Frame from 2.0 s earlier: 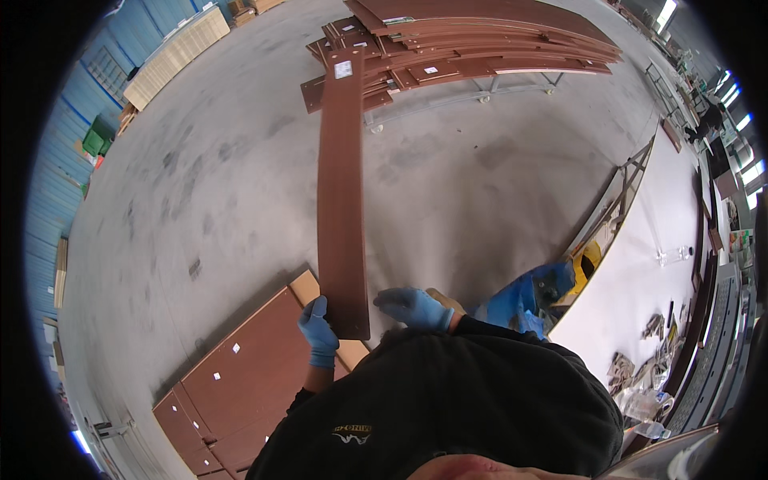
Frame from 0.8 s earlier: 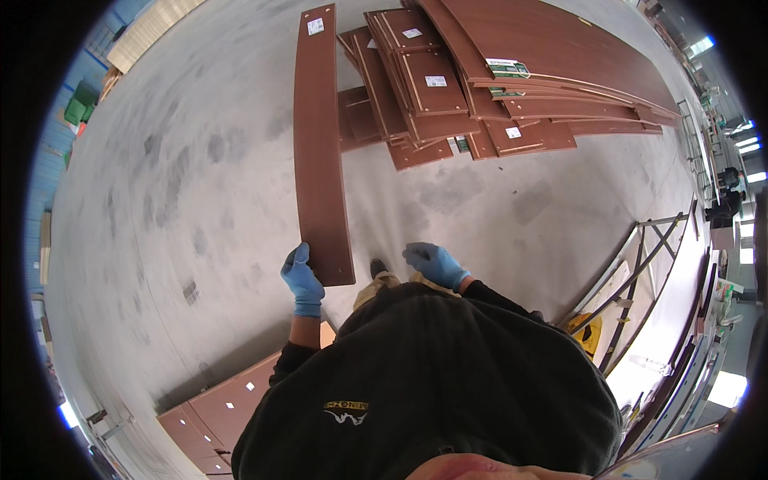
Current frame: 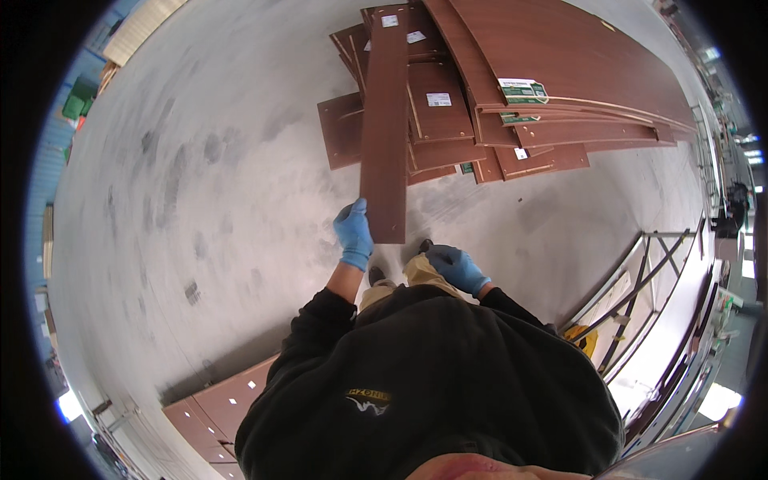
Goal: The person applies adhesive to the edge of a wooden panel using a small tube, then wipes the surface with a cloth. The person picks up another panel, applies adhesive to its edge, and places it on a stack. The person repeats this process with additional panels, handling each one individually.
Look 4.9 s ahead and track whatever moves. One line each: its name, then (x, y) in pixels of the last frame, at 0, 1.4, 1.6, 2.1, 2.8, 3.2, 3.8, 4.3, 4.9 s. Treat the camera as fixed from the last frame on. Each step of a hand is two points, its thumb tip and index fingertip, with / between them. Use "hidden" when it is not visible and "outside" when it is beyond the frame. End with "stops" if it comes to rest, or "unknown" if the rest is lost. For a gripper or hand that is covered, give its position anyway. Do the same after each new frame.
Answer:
long narrow brown panel with white label: (384, 124) (247, 135) (255, 130) (279, 113) (323, 86) (370, 81) (414, 98) (414, 111) (411, 111)
left hand: (361, 201)/(363, 204) (227, 213)/(231, 213) (230, 205)/(234, 205) (240, 186)/(244, 187) (273, 155)/(278, 157) (316, 147)/(322, 151) (384, 163)/(386, 165) (399, 168)/(401, 174) (396, 168)/(400, 173)
right hand: (432, 261)/(430, 253) (375, 163)/(366, 167) (394, 159)/(387, 161) (417, 161)/(412, 160) (352, 167)/(348, 172) (358, 155)/(354, 162) (427, 167)/(417, 174) (469, 168)/(455, 176) (507, 149)/(493, 152)

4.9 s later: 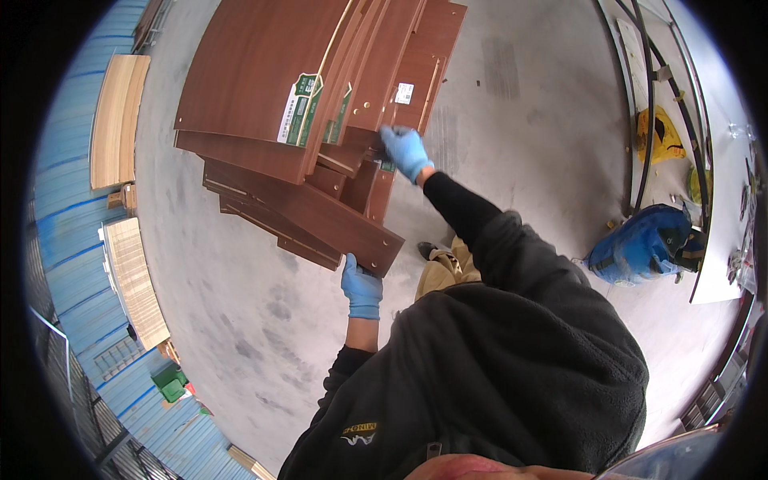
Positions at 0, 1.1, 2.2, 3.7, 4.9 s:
long narrow brown panel with white label: (302, 208) (286, 218) (299, 220) (304, 220) (293, 221)
long narrow plain brown panel: (348, 151) (312, 171) (319, 186) (324, 182) (308, 205)
left hand: (347, 253)/(357, 243) (340, 278)/(345, 275) (347, 275)/(354, 271) stops
right hand: (382, 128)/(379, 144) (384, 195)/(387, 192) (391, 221)/(401, 230) (390, 219)/(402, 224) (378, 234)/(390, 243)

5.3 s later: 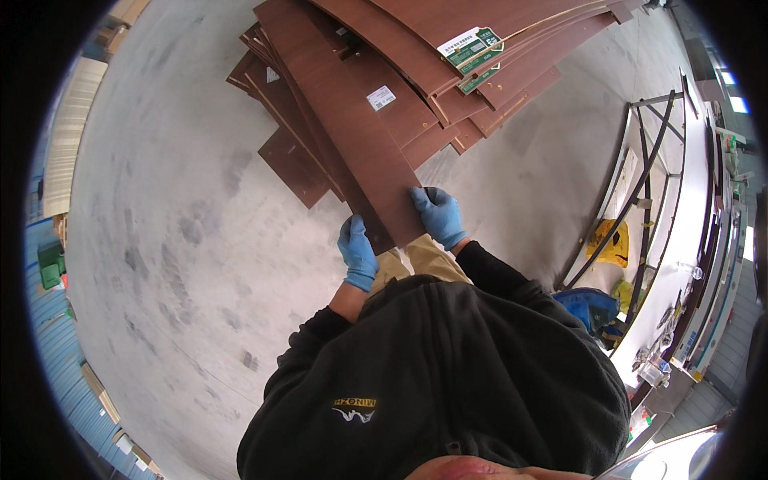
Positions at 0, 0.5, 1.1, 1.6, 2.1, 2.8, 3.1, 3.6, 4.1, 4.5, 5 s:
long narrow brown panel with white label: (324, 146) (325, 153) hidden hidden hidden (356, 93) (359, 104) (362, 105) (377, 87) hidden hidden
long narrow plain brown panel: (342, 118) (340, 119) (345, 112) (342, 119) (354, 105) (378, 74) (382, 78) (384, 81) (387, 66) hidden hidden
left hand: (355, 217)/(359, 215) (355, 217)/(358, 216) (367, 208)/(371, 205) (361, 212)/(365, 209) (391, 202)/(398, 200) (421, 176)/(426, 180) (420, 175)/(428, 182) (404, 172)/(419, 180) (374, 188)/(387, 194) (315, 258)/(327, 252) (317, 319)/(327, 307)
right hand: (413, 191)/(416, 198) (409, 193)/(410, 200) (411, 193)/(423, 200) (403, 202)/(418, 204) (427, 183)/(430, 183) (454, 153)/(458, 162) (459, 151)/(462, 161) (450, 153)/(459, 168) (466, 149)/(463, 144) (405, 145)/(405, 138) (349, 189)/(349, 171)

